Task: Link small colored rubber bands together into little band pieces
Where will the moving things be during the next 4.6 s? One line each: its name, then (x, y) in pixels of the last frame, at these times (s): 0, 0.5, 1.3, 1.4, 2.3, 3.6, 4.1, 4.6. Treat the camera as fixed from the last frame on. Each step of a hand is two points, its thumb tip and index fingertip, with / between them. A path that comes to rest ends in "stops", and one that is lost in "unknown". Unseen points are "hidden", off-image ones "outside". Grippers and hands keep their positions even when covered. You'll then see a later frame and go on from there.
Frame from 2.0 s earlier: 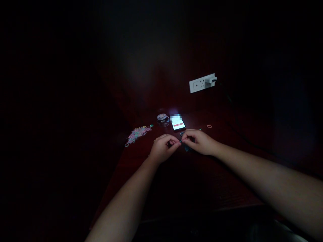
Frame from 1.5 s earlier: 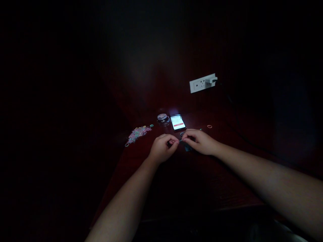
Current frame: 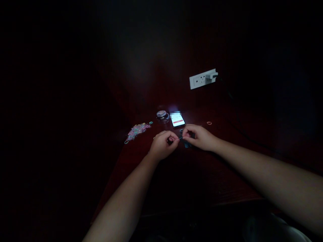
small blue rubber band: (181, 138) (181, 138) (181, 139) (180, 139) (181, 137) (188, 142) stops
left hand: (177, 140)/(178, 140) (177, 140)/(177, 140) (177, 140)/(177, 140) (177, 140)/(177, 140) (175, 138)/(175, 139) (179, 145)/(180, 145) (179, 145)/(180, 145) (182, 150)/(185, 148)
right hand: (185, 138)/(185, 139) (185, 138)/(185, 139) (184, 139)/(183, 139) (184, 139)/(183, 139) (186, 136)/(188, 139) (191, 141)/(190, 143) (190, 144)/(189, 145) (188, 142)/(189, 143)

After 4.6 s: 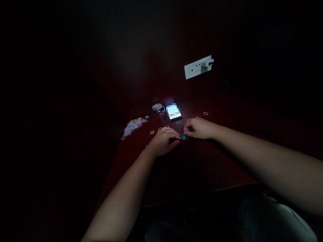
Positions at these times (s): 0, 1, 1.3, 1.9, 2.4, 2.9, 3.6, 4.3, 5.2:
small blue rubber band: hidden hidden hidden hidden hidden hidden hidden (139, 128) (179, 123)
left hand: (179, 142)/(183, 140) (179, 143)/(183, 139) (179, 143)/(181, 136) (177, 143)/(182, 140) (174, 137)/(177, 133) (141, 131)/(142, 129) (142, 129)/(140, 127) (139, 128)/(138, 125) (177, 125)/(178, 124)
right hand: (186, 133)/(186, 134) (185, 131)/(183, 133) (184, 136)/(182, 135) (184, 138)/(185, 135) (184, 134)/(186, 133) (183, 132)/(185, 132) (184, 125)/(184, 126) (183, 126)/(184, 127) (183, 124)/(181, 124)

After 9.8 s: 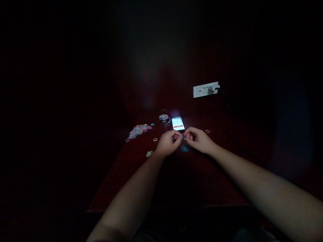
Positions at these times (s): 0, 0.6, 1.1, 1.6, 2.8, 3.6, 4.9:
left hand: (181, 138)/(182, 137) (180, 137)/(181, 137) (175, 131)/(175, 132) (181, 137)/(181, 137) (181, 138)/(181, 139) (181, 137)/(181, 137) (173, 133)/(175, 134)

